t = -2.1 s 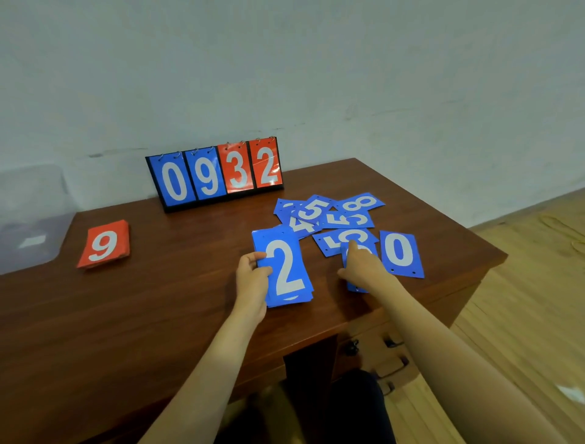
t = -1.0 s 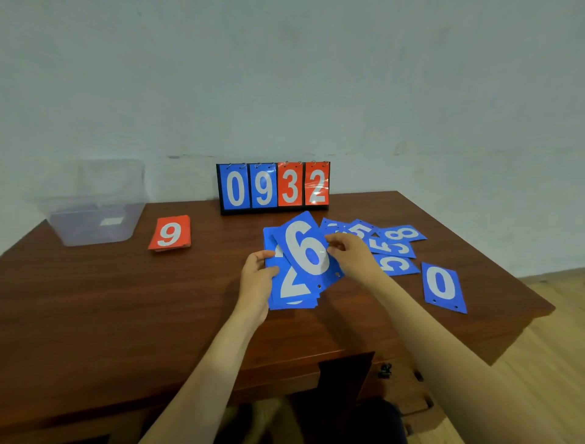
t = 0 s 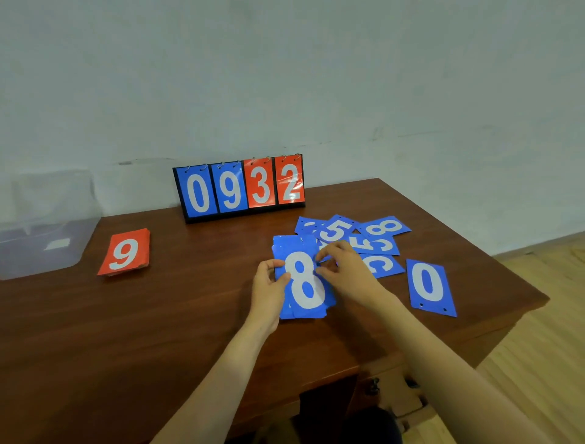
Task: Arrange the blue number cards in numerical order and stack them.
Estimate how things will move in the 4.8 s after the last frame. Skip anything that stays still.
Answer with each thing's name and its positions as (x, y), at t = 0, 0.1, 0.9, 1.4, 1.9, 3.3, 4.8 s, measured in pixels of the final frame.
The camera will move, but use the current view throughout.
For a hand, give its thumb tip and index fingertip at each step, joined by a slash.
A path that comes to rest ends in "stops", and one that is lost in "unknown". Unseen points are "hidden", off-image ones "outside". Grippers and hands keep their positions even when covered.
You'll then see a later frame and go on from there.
stack of blue number cards: (300, 279) (306, 277) (274, 289) (314, 300) (340, 301) (254, 302) (202, 307)
blue 6/8 number card: (305, 277) (308, 280) (275, 293) hidden hidden hidden hidden
blue 4/5 number card: (377, 266) (370, 266) (325, 271) (319, 310) (347, 307) (255, 312) (191, 319)
blue 0 number card: (430, 286) (430, 286) (430, 286) (430, 286) (431, 280) (313, 305) (266, 297)
left hand: (286, 272)/(283, 264) (290, 272)/(289, 264) (257, 286)/(260, 272) (305, 288)/(298, 281) (328, 288)/(322, 282) (239, 294)/(233, 286) (187, 302)/(178, 294)
right hand: (316, 268)/(316, 261) (340, 262)/(351, 248) (341, 221)/(333, 227) (321, 256)/(329, 252) (394, 283)/(427, 271) (295, 303)/(297, 304) (267, 310)/(269, 266)

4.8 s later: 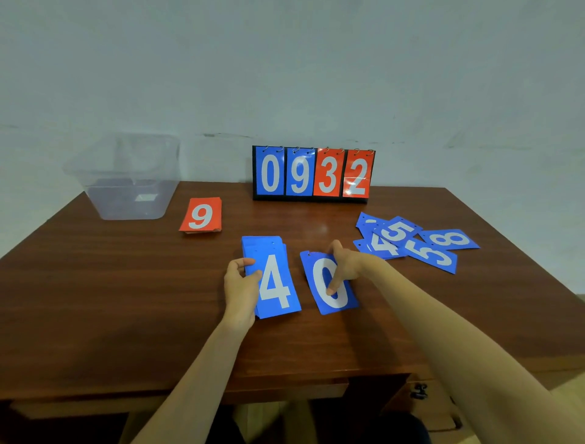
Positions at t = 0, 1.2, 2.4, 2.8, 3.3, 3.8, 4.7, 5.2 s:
stack of blue number cards: (271, 277) (357, 245) (323, 238) (323, 247) (336, 253) (340, 243) (317, 251) (300, 258)
blue 0 number card: (328, 281) (373, 241) hidden hidden hidden hidden hidden hidden
blue 5 number card: (398, 231) (400, 228) (329, 228) (325, 243) (335, 251) (339, 246) (318, 254) (301, 260)
blue 4/5 number card: (381, 246) (381, 246) (381, 246) (381, 246) (381, 246) (381, 246) (365, 248) (348, 228)
left hand: (258, 269)/(251, 260) (341, 235)/(346, 231) (314, 223)/(312, 222) (309, 240)/(307, 232) (321, 249)/(321, 239) (326, 243)/(330, 235) (305, 249)/(308, 242) (286, 259)/(288, 247)
right hand: (327, 293)/(331, 253) (381, 233)/(388, 220) (341, 252)/(324, 241) (345, 265)/(335, 249) (340, 273)/(335, 245) (345, 267)/(340, 245) (365, 259)/(371, 257) (365, 228)/(370, 206)

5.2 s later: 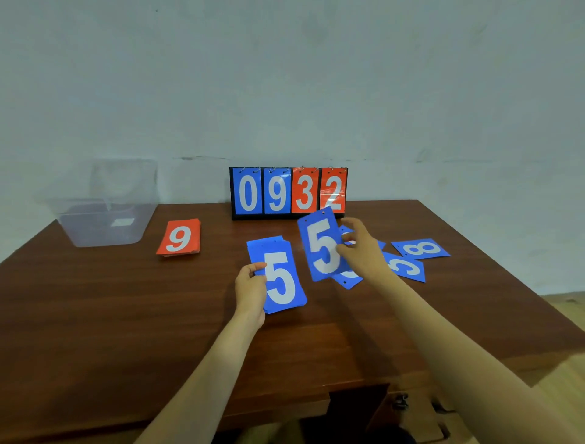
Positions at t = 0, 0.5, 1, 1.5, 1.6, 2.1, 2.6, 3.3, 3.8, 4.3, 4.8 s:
stack of blue number cards: (277, 276) (291, 272) (287, 272) (279, 274) (275, 271) (274, 267) (295, 277) (311, 256) (294, 250) (249, 262) (263, 272)
blue 4/5 number card: (322, 244) (296, 275) (290, 273) (283, 275) (277, 273) (271, 260) hidden hidden hidden hidden hidden
blue 1/2 number card: (348, 274) (348, 274) (349, 259) (335, 249) (323, 248) (302, 268) (301, 283) (321, 247) (303, 237) (254, 257) (252, 277)
blue 5/6 number card: (377, 244) (377, 244) (377, 244) (377, 244) (377, 244) (377, 244) (377, 244) (361, 233) (335, 237) (296, 254) (292, 272)
left hand: (264, 277)/(265, 265) (282, 270)/(276, 264) (276, 269)/(274, 263) (269, 270)/(269, 263) (261, 269)/(264, 259) (276, 270)/(266, 258) (291, 273)/(285, 263) (304, 255)/(301, 246) (286, 249)/(284, 241) (239, 263)/(237, 251) (263, 262)/(255, 261)
right hand: (338, 242)/(342, 221) (300, 272)/(311, 251) (332, 272)/(345, 269) (331, 258)/(332, 249) (335, 238)/(333, 236) (321, 228)/(316, 239) (316, 246)/(316, 238) (348, 246)/(356, 234) (326, 247)/(327, 237) (304, 261)/(302, 262) (307, 246)/(309, 245)

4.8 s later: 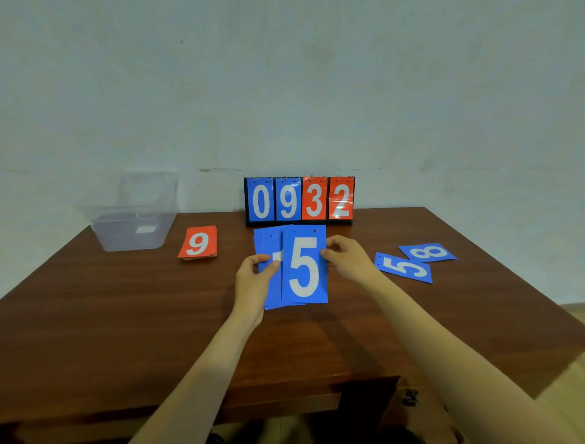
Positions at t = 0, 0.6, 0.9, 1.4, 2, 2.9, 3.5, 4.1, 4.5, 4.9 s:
stack of blue number cards: (277, 270) (346, 271) (347, 270) (324, 271) (274, 279) (292, 268) (361, 254) (354, 257) (307, 264) (281, 262)
blue 5/6 number card: (304, 265) (349, 269) (350, 268) (328, 269) (277, 276) (278, 263) hidden hidden hidden hidden
blue 5/6 number card: (403, 267) (403, 267) (402, 266) (374, 275) (339, 282) (304, 258) (363, 251) (357, 255) (310, 261) (281, 251)
blue 8/9 number card: (428, 253) (428, 253) (428, 253) (428, 253) (428, 253) (428, 253) (428, 253) (398, 250) (352, 256) (306, 263)
left hand: (277, 261)/(270, 260) (338, 266)/(334, 261) (339, 265)/(336, 260) (318, 266)/(314, 262) (266, 276)/(262, 270) (288, 261)/(280, 255) (353, 251)/(348, 246) (347, 253)/(342, 249) (298, 261)/(297, 254) (277, 255)/(273, 251)
right hand: (318, 246)/(319, 246) (382, 259)/(385, 255) (385, 271)/(399, 256) (375, 279)/(371, 276) (337, 285)/(320, 264) (310, 248)/(320, 240) (394, 249)/(402, 240) (386, 260)/(390, 256) (359, 263)/(348, 246) (321, 248)/(315, 242)

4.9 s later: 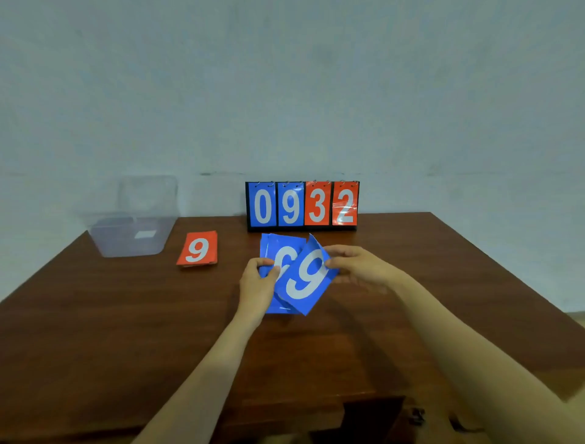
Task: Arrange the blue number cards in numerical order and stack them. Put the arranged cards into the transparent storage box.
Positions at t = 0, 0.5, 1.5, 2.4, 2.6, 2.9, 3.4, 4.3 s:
stack of blue number cards: (282, 273) (271, 279) (283, 288) (283, 295) (284, 296) (286, 298) (276, 277) (284, 311)
blue 5/6 number card: (282, 261) (259, 259) hidden hidden hidden hidden hidden hidden
blue 8/9 number card: (307, 275) (281, 278) (283, 292) (283, 299) (284, 309) (287, 313) (283, 282) (284, 313)
left hand: (277, 265)/(272, 261) (264, 279)/(257, 268) (280, 278)/(269, 261) (269, 253)/(274, 263) (273, 251)/(275, 265) (286, 293)/(275, 269) (267, 269)/(254, 256) (262, 313)/(248, 291)
right hand: (323, 259)/(317, 252) (301, 252)/(306, 253) (290, 247)/(288, 249) (293, 253)/(285, 265) (291, 270)/(291, 276) (293, 271)/(291, 277) (290, 275)/(296, 269) (305, 308)/(307, 287)

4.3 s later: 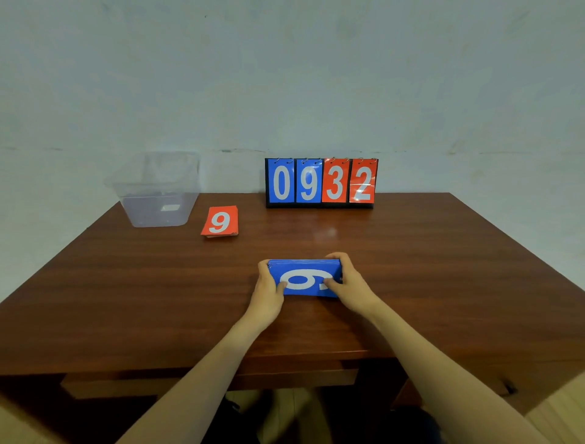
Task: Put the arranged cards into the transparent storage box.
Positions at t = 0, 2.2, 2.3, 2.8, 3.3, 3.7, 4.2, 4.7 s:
stack of blue number cards: (304, 277) (165, 176) (169, 186) (169, 192) stops
stack of red number cards: (220, 222) (220, 222) (220, 222) (220, 222) (220, 222) (220, 222) (223, 220) (230, 242)
blue 8/9 number card: (304, 279) (167, 178) (170, 188) (170, 194) stops
left hand: (283, 278)/(270, 259) (153, 192)/(153, 195) (158, 196)/(163, 203) (160, 202)/(161, 209) (157, 203)/(162, 211) (161, 184)/(163, 187) (214, 191)/(219, 183) (220, 221)/(207, 221)
right hand: (325, 275)/(326, 256) (171, 165)/(161, 165) (175, 174)/(164, 175) (168, 184)/(167, 182) (175, 199)/(169, 189) (170, 166)/(172, 162) (241, 180)/(244, 177) (230, 224)/(243, 218)

